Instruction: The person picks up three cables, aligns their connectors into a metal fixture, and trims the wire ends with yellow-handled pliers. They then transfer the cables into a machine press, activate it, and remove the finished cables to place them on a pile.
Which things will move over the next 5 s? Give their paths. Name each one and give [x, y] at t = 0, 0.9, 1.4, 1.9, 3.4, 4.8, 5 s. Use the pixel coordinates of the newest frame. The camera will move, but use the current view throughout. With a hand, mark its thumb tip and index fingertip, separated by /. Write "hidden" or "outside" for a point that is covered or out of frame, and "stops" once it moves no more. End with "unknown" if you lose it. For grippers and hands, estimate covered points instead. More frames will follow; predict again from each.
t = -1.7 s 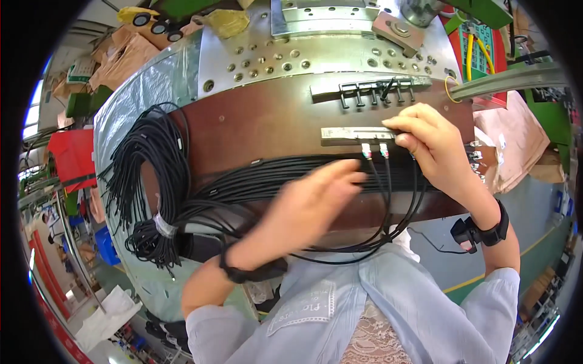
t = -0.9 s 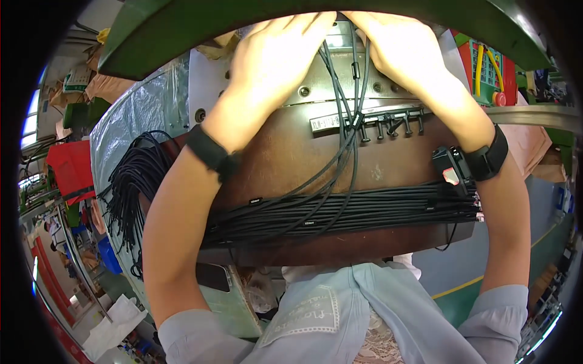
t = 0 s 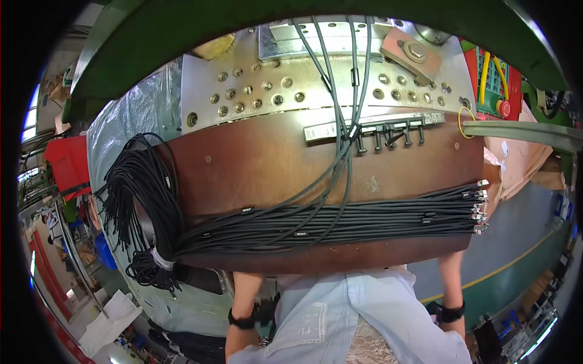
metal fixture bar: [373, 126] [373, 126] [373, 126] [373, 126] [379, 182] [373, 177] [374, 178]
black plastic molding runner: [387, 133] [387, 133] [458, 169] hidden hidden hidden hidden
small bunch of black cables: hidden hidden hidden [247, 210] [349, 251] [380, 251] [377, 251]
left hand: [268, 265]/[266, 254] [315, 299]/[320, 272] [280, 236]/[268, 192] [255, 227]/[252, 202] [350, 230]/[374, 245] [399, 242]/[425, 241] [395, 236]/[422, 237]
right hand: [449, 229]/[461, 215] [424, 274]/[418, 263] [460, 171]/[474, 138] [416, 235]/[420, 229] [377, 195]/[366, 189] [403, 184]/[411, 181] [402, 184]/[411, 180]

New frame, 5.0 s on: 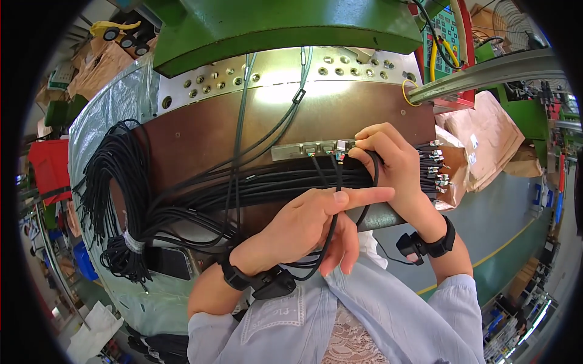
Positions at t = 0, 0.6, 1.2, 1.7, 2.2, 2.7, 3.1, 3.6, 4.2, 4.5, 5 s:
metal fixture bar: hidden hidden hidden hidden hidden hidden [284, 47] [301, 87] stops
metal fixture bar: [328, 148] [337, 146] [335, 146] [320, 147] [338, 146] [338, 146] [338, 146] [313, 134] hidden hidden hidden
black plastic molding runner: hidden hidden hidden hidden hidden hidden [293, 55] [300, 101] stops
small bunch of black cables: [258, 141] [258, 141] [258, 141] [258, 141] [294, 104] [275, 101] [104, 273] hidden hidden hidden hidden
small bunch of black cables: [335, 217] [348, 221] [348, 220] [348, 222] [357, 218] [357, 218] [357, 218] [337, 214] [279, 125] [290, 118] [279, 124]
left hand: [346, 187]/[380, 198] [316, 160]/[318, 147] [306, 163]/[305, 159] [288, 153]/[305, 130] [297, 38]/[317, 54] [285, 39]/[302, 65] [39, 253]/[53, 275] [313, 187]/[331, 190] [269, 25]/[280, 36] [264, 21]/[262, 16] [216, 78]/[203, 34]
right hand: [356, 153]/[364, 147] [383, 149]/[380, 143] [384, 148]/[379, 145] [361, 150]/[365, 146] [389, 142]/[380, 133] [342, 4]/[345, 27] [327, 61]/[326, 49] [342, 141]/[327, 122] [321, 24]/[326, 22] [313, 29]/[304, 9] [369, 57]/[370, 20]

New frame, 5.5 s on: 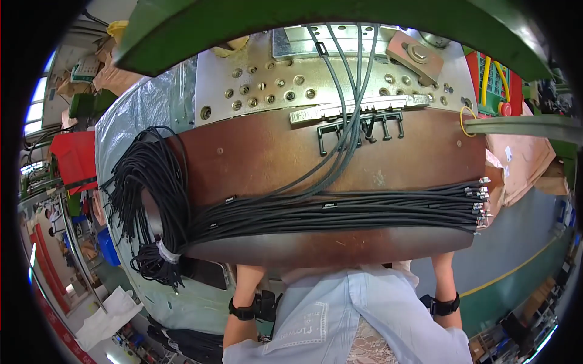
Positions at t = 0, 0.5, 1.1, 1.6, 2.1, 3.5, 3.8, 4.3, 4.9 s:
metal fixture bar: [359, 106] [359, 106] [359, 106] [359, 106] [359, 106] [398, 209] [400, 191] stops
black plastic molding runner: [361, 127] [361, 127] [410, 151] hidden hidden hidden hidden hidden hidden
small bunch of black cables: hidden hidden hidden [222, 184] [471, 203] [376, 267] [378, 260] [394, 264] [404, 253]
left hand: [264, 253]/[263, 246] [269, 245]/[265, 236] [319, 230]/[299, 176] [216, 206]/[216, 189] [486, 217]/[475, 217] [383, 236]/[403, 256] [375, 233]/[397, 247] [399, 238]/[413, 259] [407, 290]/[394, 294]
right hand: [432, 233]/[437, 220] [435, 232]/[440, 221] [443, 154]/[448, 137] [429, 241]/[431, 233] [429, 241]/[433, 226] [391, 207]/[389, 208] [400, 188]/[399, 179] [427, 183]/[427, 180] [443, 186]/[448, 185]

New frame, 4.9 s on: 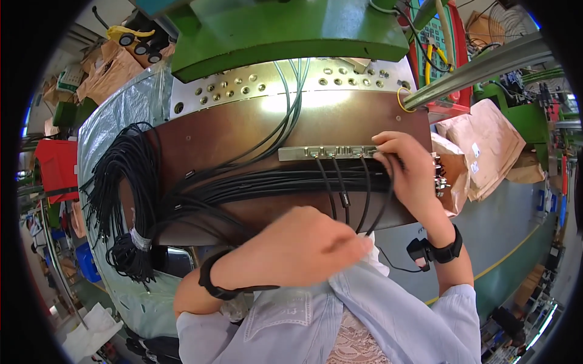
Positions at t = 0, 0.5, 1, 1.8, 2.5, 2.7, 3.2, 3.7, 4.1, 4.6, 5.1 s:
metal fixture bar: [335, 152] [336, 149] [336, 148] [332, 152] [332, 152] [332, 152] [316, 156] hidden hidden hidden hidden
metal fixture bar: hidden hidden hidden hidden hidden [284, 44] [309, 91] stops
small bunch of black cables: [280, 132] [285, 126] [267, 130] [278, 117] [254, 107] [267, 135] hidden hidden hidden hidden hidden
small bunch of black cables: [353, 218] [352, 218] [350, 219] [328, 225] [328, 225] [328, 225] [331, 234] [279, 124] [299, 129] [306, 132] [299, 129]
left hand: [357, 247]/[350, 261] [255, 67]/[271, 67] [283, 95]/[299, 115] [292, 67]/[302, 83] [263, 59]/[284, 74] [264, 113]/[283, 138] [161, 179]/[196, 189] [275, 24]/[299, 42] [254, 39]/[253, 24] [258, 39]/[269, 18] [233, 253]/[229, 245]
right hand: [384, 155]/[386, 151] [387, 153]/[385, 150] [381, 160]/[379, 153] [309, 82]/[311, 94] [326, 17]/[322, 19] [300, 47]/[305, 49] [339, 160]/[332, 141] [330, 22]/[326, 32] [302, 35]/[311, 29] [316, 33]/[327, 28] [401, 230]/[412, 213]

